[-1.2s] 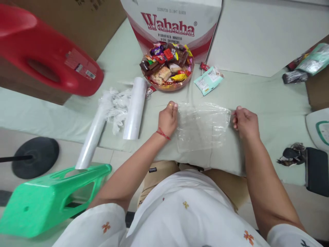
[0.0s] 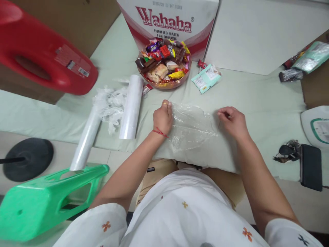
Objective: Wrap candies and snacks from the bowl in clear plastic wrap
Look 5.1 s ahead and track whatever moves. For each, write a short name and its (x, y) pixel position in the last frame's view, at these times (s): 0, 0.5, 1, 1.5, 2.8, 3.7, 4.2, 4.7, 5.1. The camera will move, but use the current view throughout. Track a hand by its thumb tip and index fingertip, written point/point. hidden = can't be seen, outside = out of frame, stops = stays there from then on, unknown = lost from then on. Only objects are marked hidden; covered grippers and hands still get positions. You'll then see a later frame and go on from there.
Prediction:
right hand: (219, 115)/(217, 115) (203, 108)/(207, 106) (214, 101)/(219, 104) (210, 105)/(215, 113) (211, 101)/(210, 101) (210, 105)/(209, 102) (214, 103)/(217, 103) (210, 96)/(210, 105) (218, 95)/(220, 104)

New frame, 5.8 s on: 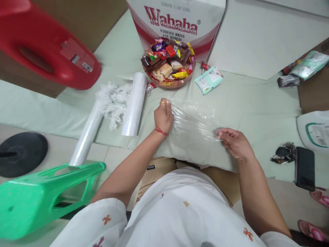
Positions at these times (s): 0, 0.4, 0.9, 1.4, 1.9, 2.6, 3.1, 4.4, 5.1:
clear plastic wrap sheet: (194, 125) (200, 125) (201, 127) (201, 131) (196, 132) (201, 135) (201, 134) (195, 135) (195, 135)
yellow wrapped candy: (179, 75) (179, 75) (179, 75) (179, 75) (179, 75) (179, 75) (179, 75) (178, 71) (193, 124)
left hand: (170, 100)/(170, 108) (176, 101)/(175, 109) (176, 104)/(177, 110) (178, 112)/(174, 104) (187, 130)/(180, 115) (188, 130)/(181, 115) unknown
right hand: (218, 133)/(218, 133) (238, 133)/(238, 132) (190, 155)/(188, 157) (181, 161)/(183, 159) (215, 121)/(216, 123) (226, 115)/(228, 122) (221, 115)/(226, 116) (182, 62)/(188, 67) (198, 138)/(201, 134)

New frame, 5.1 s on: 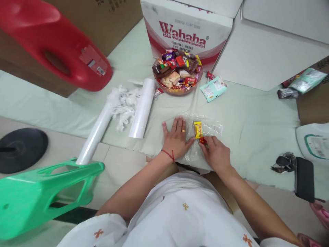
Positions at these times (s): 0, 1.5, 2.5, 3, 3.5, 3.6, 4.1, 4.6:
clear plastic wrap sheet: (202, 139) (202, 139) (202, 139) (202, 139) (202, 139) (201, 139) (205, 142) (208, 139)
yellow wrapped candy: (198, 130) hidden (203, 137) (203, 137) (203, 137) (203, 137) (207, 138) (207, 138)
small red wrapped candy: (203, 141) (196, 134) (196, 134) hidden hidden hidden hidden hidden
red and white patterned candy packet: hidden hidden hidden (198, 138) (198, 138) (198, 138) (199, 141) (202, 144)
right hand: (202, 143)/(204, 140) (196, 136)/(193, 132) (184, 68)/(196, 84) (200, 139)/(202, 149) (185, 163)/(188, 156) (184, 164)/(184, 158) (210, 167)/(206, 167) (223, 153)/(222, 154)

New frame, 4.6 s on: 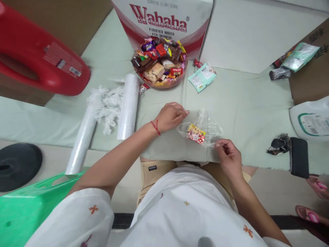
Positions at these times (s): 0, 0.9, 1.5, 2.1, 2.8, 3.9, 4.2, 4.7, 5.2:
clear plastic wrap sheet: (199, 131) (198, 132) (201, 137) (199, 137) (200, 141) (198, 137) (200, 135) (197, 137) (196, 136)
yellow wrapped candy: (197, 130) (197, 130) (198, 131) (198, 132) (201, 137) (200, 135) (199, 135) (197, 135) (197, 133)
red and white patterned candy packet: (196, 137) (196, 137) (197, 140) (196, 139) (195, 144) (194, 140) (197, 145) (195, 144) (194, 141)
left hand: (188, 112)/(180, 121) (184, 134)/(179, 133) (180, 159)/(186, 155) (210, 161)/(209, 156) (184, 165)/(191, 165) (188, 150)/(188, 152) (194, 154)/(198, 155) (192, 149)/(194, 152) (187, 146)/(190, 147)
right hand: (217, 144)/(216, 144) (217, 136)/(214, 126) (211, 119)/(203, 117) (221, 137)/(216, 137) (218, 157)/(211, 143) (210, 129)/(211, 131) (212, 132)/(212, 133) (206, 125)/(205, 126) (201, 120)/(202, 124)

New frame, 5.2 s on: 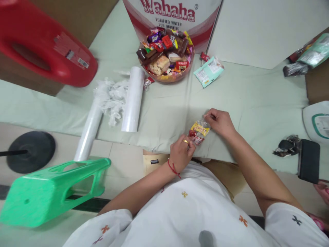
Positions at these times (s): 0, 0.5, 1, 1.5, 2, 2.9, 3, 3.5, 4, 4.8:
left hand: (190, 141)/(193, 143) (185, 141)/(191, 140) (177, 144)/(189, 142) (183, 145)/(197, 135) (192, 133)/(195, 133) (192, 136)/(199, 134) (192, 136)/(199, 134) (193, 136)/(199, 135) (194, 135)/(200, 135) (195, 128)/(197, 127)
right hand: (205, 116)/(207, 120) (203, 116)/(206, 118) (192, 153)/(188, 148) (204, 141)/(200, 140) (200, 137)/(196, 137) (201, 118)/(202, 118) (206, 111)/(206, 112) (202, 117)/(205, 118) (209, 130)/(205, 106) (196, 133)/(192, 135)

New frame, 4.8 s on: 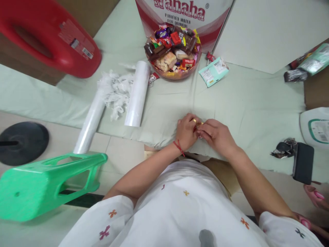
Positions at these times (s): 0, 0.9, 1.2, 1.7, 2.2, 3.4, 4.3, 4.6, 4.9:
clear plastic wrap sheet: (198, 128) (201, 127) (200, 123) (198, 126) (198, 131) (288, 66) stops
yellow wrapped candy: (198, 124) (202, 124) (201, 120) (198, 131) (199, 136) (288, 66) stops
left hand: (198, 127)/(200, 125) (196, 131)/(200, 130) (196, 123)/(198, 124) (197, 120)/(196, 127) (201, 129)/(199, 130) (189, 130)/(189, 124) (120, 88)/(118, 91) (118, 86)/(117, 89) (124, 89)/(121, 90)
right hand: (199, 131)/(195, 133) (202, 142)/(195, 135) (206, 132)/(199, 126) (203, 127)/(200, 122) (204, 129)/(201, 125) (242, 134)/(239, 130) (220, 140)/(217, 136) stops

